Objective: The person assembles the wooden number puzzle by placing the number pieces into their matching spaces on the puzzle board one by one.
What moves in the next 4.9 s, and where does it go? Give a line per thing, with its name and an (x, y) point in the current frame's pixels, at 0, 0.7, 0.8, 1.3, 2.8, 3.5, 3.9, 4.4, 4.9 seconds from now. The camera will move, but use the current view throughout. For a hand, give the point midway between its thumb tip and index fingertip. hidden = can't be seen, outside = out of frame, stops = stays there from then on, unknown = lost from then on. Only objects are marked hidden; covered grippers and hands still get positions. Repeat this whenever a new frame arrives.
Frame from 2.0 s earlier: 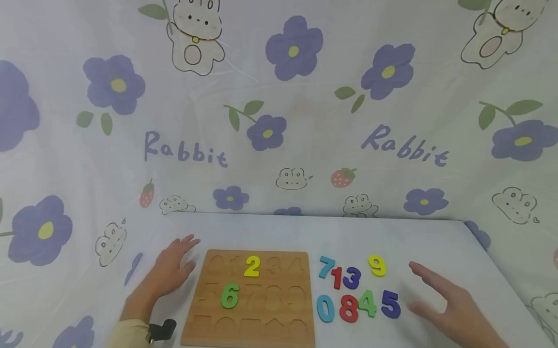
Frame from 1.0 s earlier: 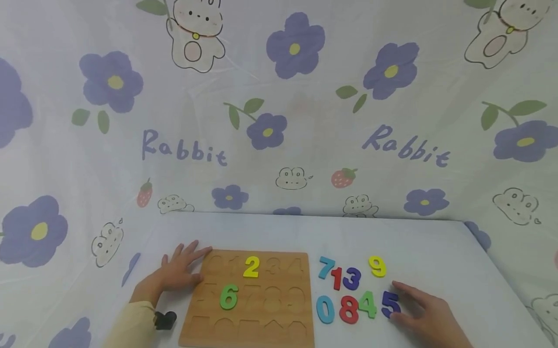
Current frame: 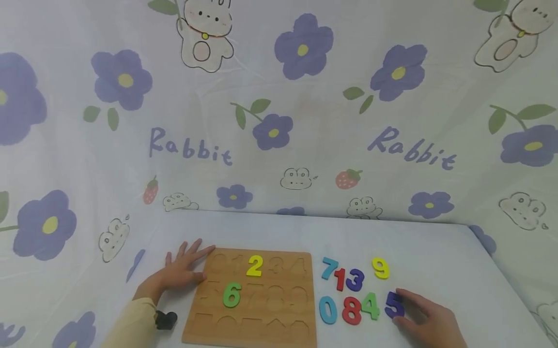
purple wooden number 5: (395, 305) (351, 271) (332, 266) (278, 262) (211, 292) stops
right hand: (386, 292) (347, 260) (331, 255) (283, 251) (215, 280) (215, 280) (218, 278) (269, 269) (337, 274)

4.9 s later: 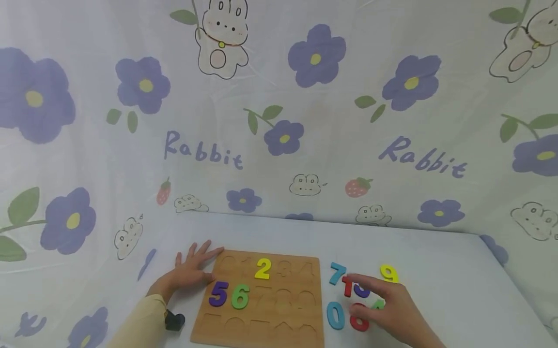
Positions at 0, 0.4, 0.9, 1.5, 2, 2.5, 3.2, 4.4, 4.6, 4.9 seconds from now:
green wooden number 4: (379, 304) (379, 304) (379, 304) (379, 304) (382, 312) (379, 296) (333, 264) (306, 272) stops
right hand: (345, 279) (373, 289) (376, 294) (372, 299) (374, 298) (375, 284) (335, 254) (308, 261) stops

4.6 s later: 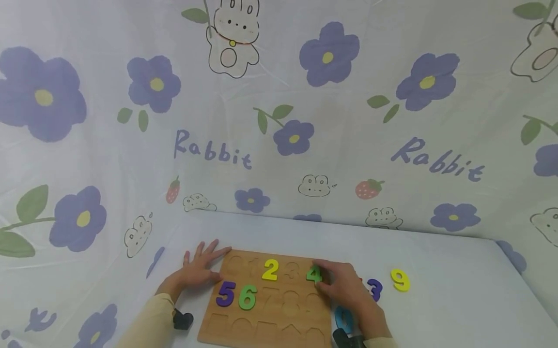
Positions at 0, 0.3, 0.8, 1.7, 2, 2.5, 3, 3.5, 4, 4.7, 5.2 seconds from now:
red wooden number 8: (369, 323) (369, 323) (369, 323) (369, 323) (369, 323) (369, 323) (369, 322) (370, 322) (376, 312) (330, 289) (303, 293)
right hand: (315, 263) (317, 262) (337, 261) (380, 298) (379, 303) (373, 308) (367, 309) (367, 310) (373, 298) (332, 277) (306, 282)

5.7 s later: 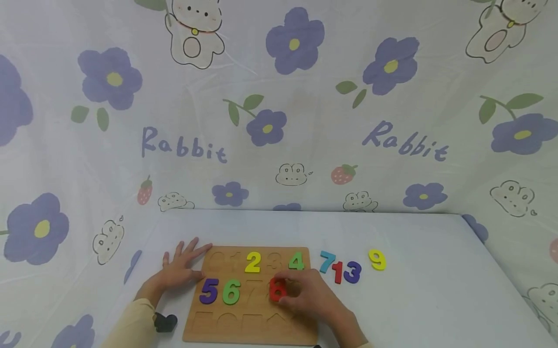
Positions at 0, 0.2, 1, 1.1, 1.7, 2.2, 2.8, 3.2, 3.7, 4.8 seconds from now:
blue wooden number 0: (327, 303) (327, 303) (327, 303) (327, 303) (327, 303) (327, 303) (326, 302) (321, 289) (256, 246) (217, 261)
right hand: (279, 279) (278, 280) (284, 278) (288, 277) (334, 284) (332, 288) (323, 290) (319, 277) (261, 239) (223, 250)

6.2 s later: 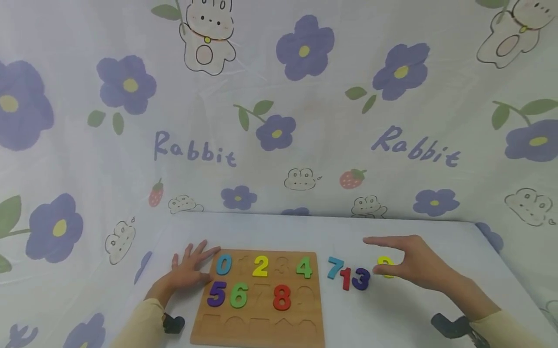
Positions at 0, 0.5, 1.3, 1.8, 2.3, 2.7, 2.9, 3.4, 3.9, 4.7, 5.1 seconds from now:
yellow wooden number 9: (385, 266) (385, 266) (386, 265) (385, 264) (361, 273) (337, 276) (328, 278) (310, 290) (305, 295) stops
right hand: (364, 248) (386, 252) (380, 257) (380, 255) (358, 262) (334, 265) (326, 267) (309, 279) (304, 284) (315, 277) (339, 268)

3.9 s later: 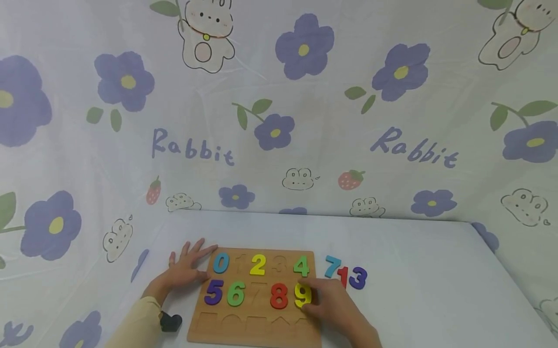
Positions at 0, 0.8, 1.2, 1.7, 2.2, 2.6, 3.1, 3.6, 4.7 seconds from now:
purple wooden number 3: (357, 277) (357, 277) (357, 277) (357, 277) (357, 277) (357, 278) (358, 277) (340, 262) (283, 256)
right hand: (301, 284) (313, 277) (336, 268) (366, 266) (362, 267) (355, 265) (355, 265) (339, 251) (286, 248)

